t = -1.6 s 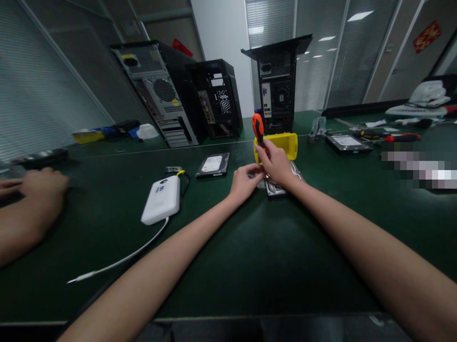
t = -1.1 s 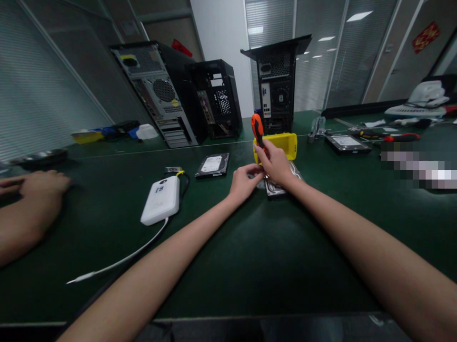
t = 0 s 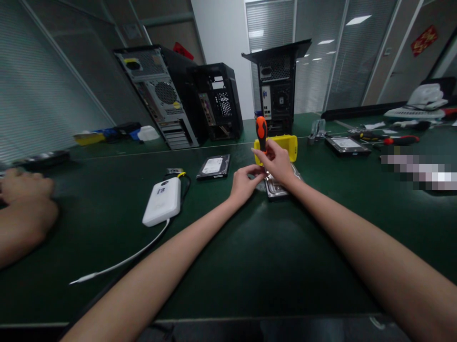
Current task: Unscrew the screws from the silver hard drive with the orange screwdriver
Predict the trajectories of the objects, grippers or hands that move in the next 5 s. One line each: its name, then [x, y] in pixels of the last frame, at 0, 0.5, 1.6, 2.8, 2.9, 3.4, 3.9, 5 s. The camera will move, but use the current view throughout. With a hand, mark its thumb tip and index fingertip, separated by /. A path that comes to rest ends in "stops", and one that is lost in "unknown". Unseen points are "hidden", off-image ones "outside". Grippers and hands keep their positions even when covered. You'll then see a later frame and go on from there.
right hand: [254, 151]/[265, 157] [259, 147]/[258, 151] [257, 148]/[265, 155] [259, 147]/[258, 150] [260, 146]/[258, 149] [257, 147]/[260, 152] [255, 147]/[258, 152] [256, 148]/[256, 149]

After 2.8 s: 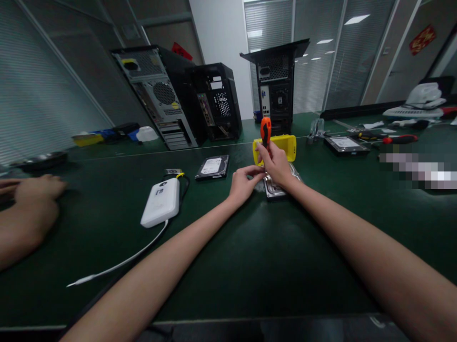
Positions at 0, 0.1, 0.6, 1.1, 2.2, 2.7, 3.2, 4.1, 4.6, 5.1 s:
orange and black screwdriver: [266, 141] [265, 141] [261, 138] [260, 138] [256, 139] [258, 138] [300, 111] [312, 165] [318, 179] [318, 179]
silver hard drive: [280, 184] [280, 184] [280, 184] [280, 184] [280, 184] [280, 184] [280, 184] [280, 179] [281, 179] [246, 191]
left hand: [266, 174]/[266, 172] [266, 174]/[266, 172] [264, 173]/[264, 171] [264, 175]/[264, 172] [263, 174]/[264, 172] [258, 172]/[262, 167] [254, 172]/[259, 168] [269, 187]/[261, 181] [273, 207]/[263, 174] [237, 219]/[235, 187]
right hand: [258, 147]/[257, 150] [258, 147]/[257, 149] [255, 147]/[259, 152] [254, 147]/[257, 152] [254, 148]/[255, 149] [254, 148]/[257, 148] [293, 115]/[291, 124] [310, 181]/[305, 169] [294, 200]/[288, 179] [254, 219]/[256, 188]

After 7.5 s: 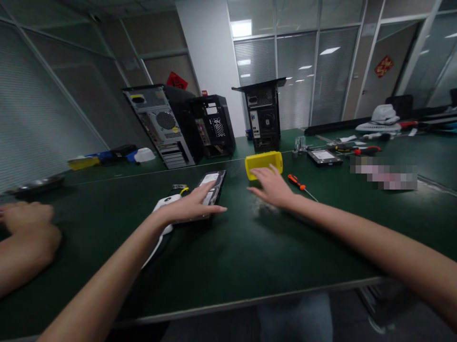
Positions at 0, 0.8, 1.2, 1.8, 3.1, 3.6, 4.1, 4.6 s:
orange and black screwdriver: [302, 187] [302, 187] [302, 187] [302, 187] [251, 203] stops
silver hard drive: [323, 156] [320, 157] [321, 159] [314, 184] [277, 199] [269, 196] stops
left hand: [231, 207]/[225, 181] [270, 201]/[264, 190] [270, 201]/[265, 191] [269, 203]/[266, 193] [256, 191]/[254, 185] [253, 197]/[251, 185] [249, 193]/[244, 182] [251, 192]/[247, 184]
right hand: [251, 188]/[253, 171] [313, 164]/[333, 154] [313, 166]/[331, 159] [312, 199]/[323, 181] [267, 223]/[283, 198] [258, 215]/[274, 194] [280, 176]/[280, 176] [266, 171]/[265, 169]

